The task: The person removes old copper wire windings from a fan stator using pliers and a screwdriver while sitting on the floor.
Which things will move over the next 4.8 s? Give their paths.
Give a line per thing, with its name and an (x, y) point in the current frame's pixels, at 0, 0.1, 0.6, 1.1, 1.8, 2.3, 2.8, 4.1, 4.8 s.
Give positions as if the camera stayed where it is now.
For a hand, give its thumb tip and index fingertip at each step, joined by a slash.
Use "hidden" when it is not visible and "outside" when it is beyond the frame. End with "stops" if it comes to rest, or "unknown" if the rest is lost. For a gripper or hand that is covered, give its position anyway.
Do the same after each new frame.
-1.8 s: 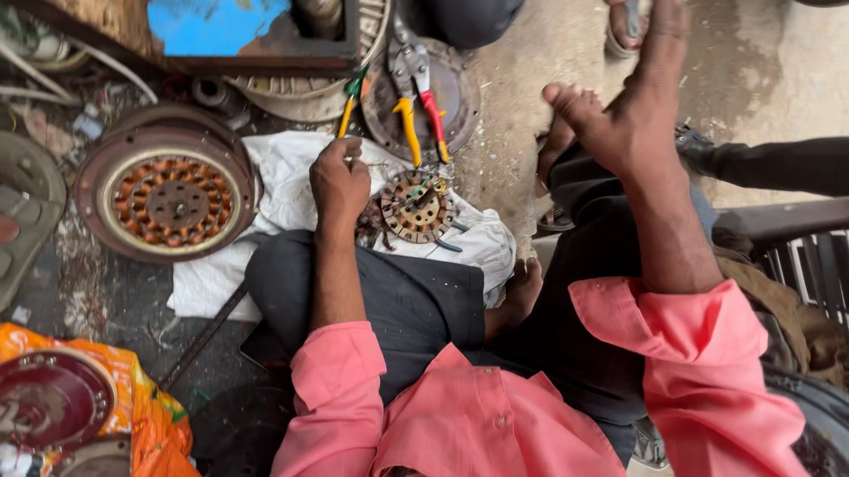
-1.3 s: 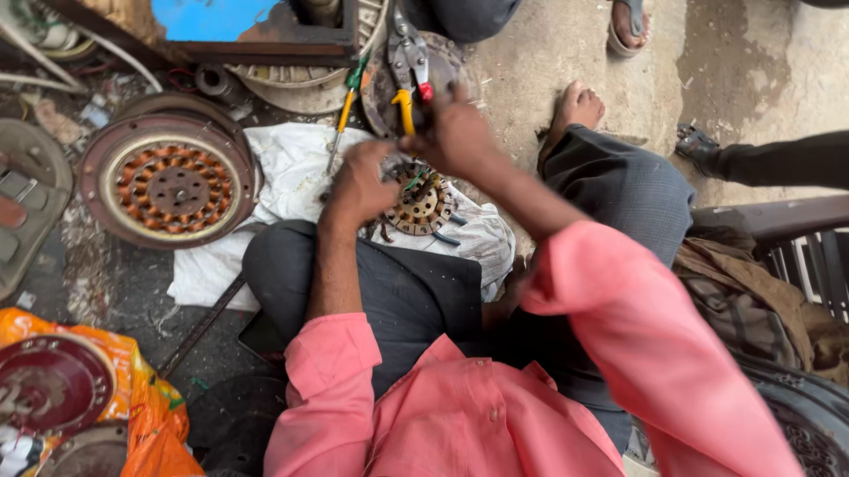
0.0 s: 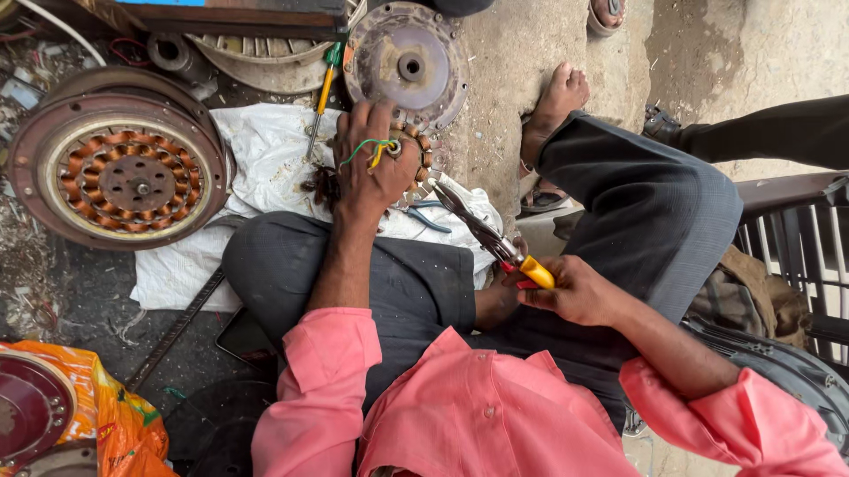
tin snips with red and yellow handles: (494, 242) (491, 240) (493, 235) (484, 235) (487, 231) (484, 232) (498, 197) (573, 85) (489, 199)
small fan stator with green and yellow leads: (394, 156) (393, 159) (413, 154) (359, 144) (365, 153) (378, 162) (359, 147) (350, 121) (342, 137)
left hand: (402, 141)/(389, 105) (402, 145)/(391, 106) (411, 156)/(410, 107) (365, 115)/(358, 85) (376, 133)/(366, 103) (391, 145)/(387, 104) (356, 127)/(355, 105) (293, 97)/(339, 80) (341, 115)/(321, 92)
right hand: (520, 300)/(512, 284) (518, 295)/(513, 285) (511, 278)/(505, 258) (501, 259)/(514, 233) (510, 282)/(513, 282) (506, 265)/(494, 245) (503, 226)/(527, 206) (545, 143)/(536, 135) (510, 253)/(498, 239)

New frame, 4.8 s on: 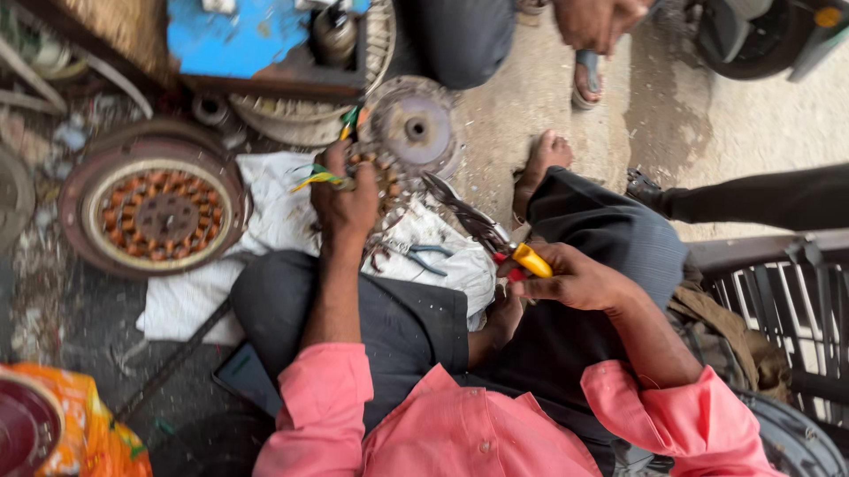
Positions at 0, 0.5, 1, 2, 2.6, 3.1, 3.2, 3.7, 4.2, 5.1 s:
tin snips with red and yellow handles: (495, 238) (482, 251) (486, 253) (513, 196) (472, 248) (472, 259) (472, 262) (476, 256) (464, 268) (472, 268)
small fan stator with green and yellow leads: (365, 182) (383, 196) (399, 200) (379, 196) (366, 190) (375, 196) (376, 198) (385, 218) stops
maroon fan motor cover: (9, 427) (9, 427) (9, 427) (9, 427) (9, 427) (9, 427) (9, 427) (9, 427) outside (283, 297)
left hand: (362, 164)/(345, 143) (393, 181)/(380, 150) (401, 190)/(392, 146) (369, 170)/(369, 151) (364, 174)/(342, 151) (383, 176)/(367, 145) (382, 187)/(372, 153) (325, 231)/(296, 186) (117, 315)/(77, 307) (260, 300)/(231, 282)
right hand: (514, 290)/(502, 277) (515, 296)/(501, 280) (501, 283)/(505, 283) (517, 219)/(533, 207) (490, 286)/(492, 281) (493, 289)/(484, 289) (491, 292)/(488, 287) (488, 288)/(497, 281) (478, 302)/(487, 289) (490, 300)/(494, 285)

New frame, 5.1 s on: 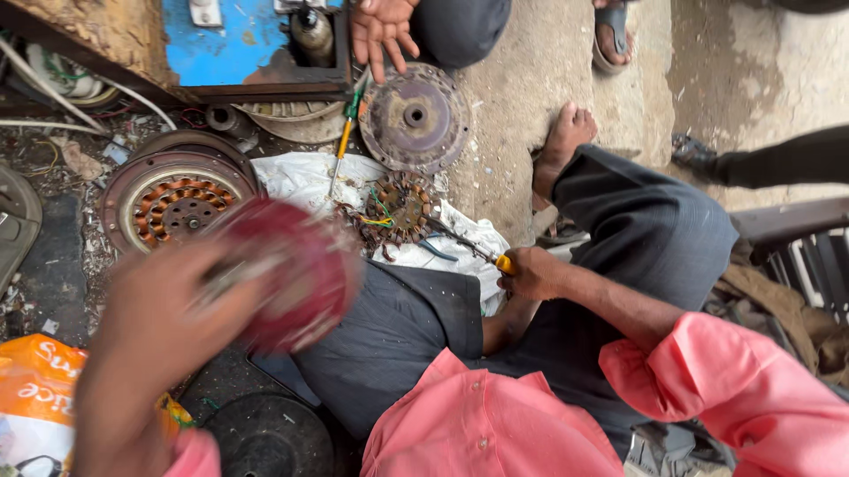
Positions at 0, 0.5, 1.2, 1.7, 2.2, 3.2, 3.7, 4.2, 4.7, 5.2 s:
tin snips with red and yellow handles: (483, 252) (478, 250) (475, 249) (468, 246) (464, 238) (452, 241) (437, 238) (460, 216) (454, 243) (452, 253)
small fan stator with green and yellow leads: (395, 211) (395, 211) (395, 211) (378, 191) (375, 181) (359, 175) (359, 179) (353, 173) (362, 176) (375, 181)
right hand: (500, 284)/(506, 268) (496, 279)/(504, 266) (497, 279)/(507, 253) (485, 287)/(484, 281) (470, 270)/(493, 252) (472, 282)/(468, 272) (451, 280)/(452, 269) (466, 253)/(490, 231) (473, 286)/(469, 280) (462, 287)/(466, 280)

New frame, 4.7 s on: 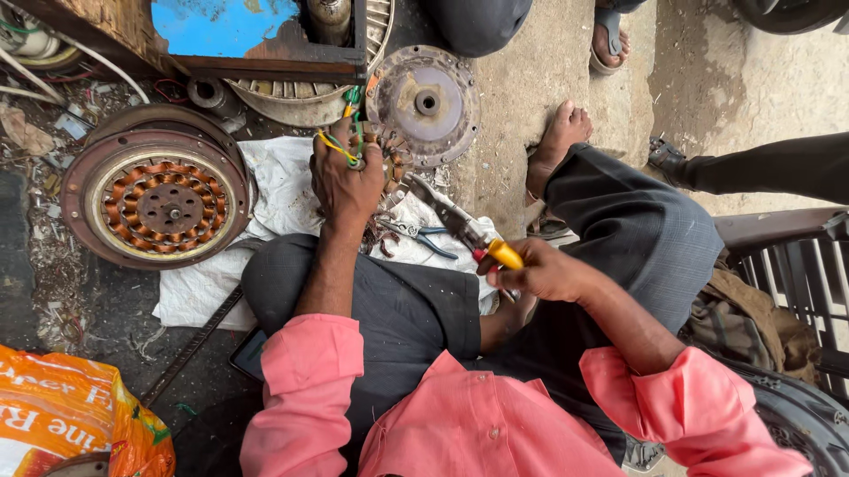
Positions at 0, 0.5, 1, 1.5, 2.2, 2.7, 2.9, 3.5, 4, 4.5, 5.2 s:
tin snips with red and yellow handles: (470, 235) (466, 245) (454, 218) (450, 217) (466, 223) (523, 211) (485, 230) (472, 247) (501, 187) (491, 216) (465, 236)
small fan stator with green and yellow leads: (370, 159) (388, 165) (372, 150) (376, 152) (386, 163) (361, 160) (358, 157) (379, 171) (363, 157) (369, 162) (382, 166)
left hand: (369, 143)/(343, 115) (386, 151)/(367, 114) (375, 143)/(347, 110) (377, 145)/(349, 103) (383, 142)/(373, 109) (343, 138)/(338, 116) (357, 143)/(334, 119) (391, 154)/(376, 119) (349, 132)/(338, 113) (368, 145)/(348, 124) (391, 157)/(370, 117)
right hand: (491, 280)/(484, 274) (478, 280)/(478, 272) (464, 250)/(478, 235) (456, 236)/(478, 226) (469, 238)/(486, 229) (521, 251)/(538, 248) (497, 274)/(496, 266) (490, 275)/(484, 261) (507, 224)/(524, 210) (498, 265)/(495, 260) (480, 271)/(482, 255)

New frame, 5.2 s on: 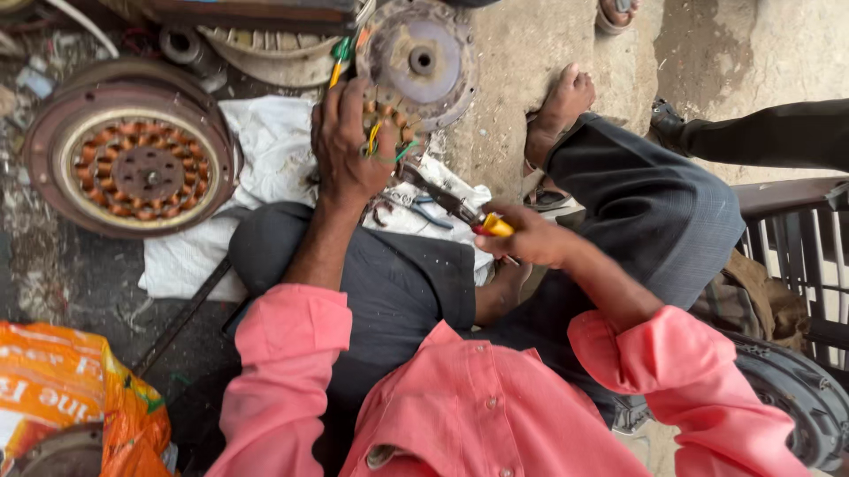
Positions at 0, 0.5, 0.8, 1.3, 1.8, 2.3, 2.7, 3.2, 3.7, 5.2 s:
tin snips with red and yellow handles: (463, 211) (444, 190) (499, 205) (489, 166) (461, 201) (460, 204) (472, 186) (466, 196) (457, 212) (452, 205)
small fan stator with green and yellow leads: (377, 135) (353, 127) (399, 136) (350, 136) (347, 131) (369, 128) (344, 130) (350, 131) (355, 129) (371, 132)
left hand: (386, 126)/(363, 82) (362, 109)/(328, 75) (391, 130)/(369, 83) (321, 123)/(318, 91) (343, 115)/(320, 84) (366, 125)/(344, 81) (328, 111)/(319, 88) (344, 112)/(323, 85) (353, 116)/(330, 81) (361, 132)/(345, 81)
right hand: (478, 247)/(481, 231) (459, 216)/(476, 201) (503, 238)/(517, 216) (500, 203)/(529, 190) (487, 244)/(478, 229) (474, 246)/(475, 226) (482, 212)/(502, 187) (482, 243)/(475, 232) (479, 250)/(472, 244) (458, 237)/(470, 228)

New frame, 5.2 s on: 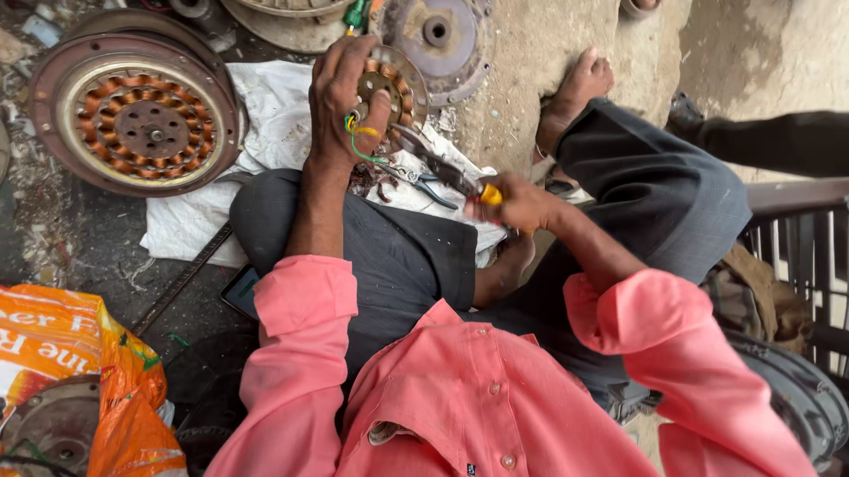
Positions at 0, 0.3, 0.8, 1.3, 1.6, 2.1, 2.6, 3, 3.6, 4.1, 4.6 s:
tin snips with red and yellow handles: (460, 180) (449, 168) (459, 163) (463, 170) (472, 130) (494, 186) (466, 190) (472, 193) (482, 164) (465, 189) (467, 178)
small fan stator with green and yellow leads: (385, 95) (370, 93) (380, 85) (388, 104) (357, 93) (370, 102) (386, 101) (384, 111) (359, 101) (372, 101) (374, 105)
left hand: (375, 94)/(362, 39) (378, 83)/(354, 36) (382, 85)/(359, 32) (384, 83)/(373, 47) (339, 78)/(340, 53) (366, 85)/(342, 51) (383, 87)/(365, 45) (374, 83)/(370, 50) (348, 78)/(336, 56) (378, 90)/(368, 50) (365, 67)/(362, 33)
right hand: (464, 213)/(477, 205) (466, 188)/(481, 181) (465, 186)/(485, 172) (467, 199)/(484, 191) (488, 159)/(504, 145) (507, 237)/(507, 228) (483, 232)/(475, 222) (475, 220)/(489, 201) (488, 216)/(483, 210) (478, 230)/(479, 230) (472, 202)/(492, 189)

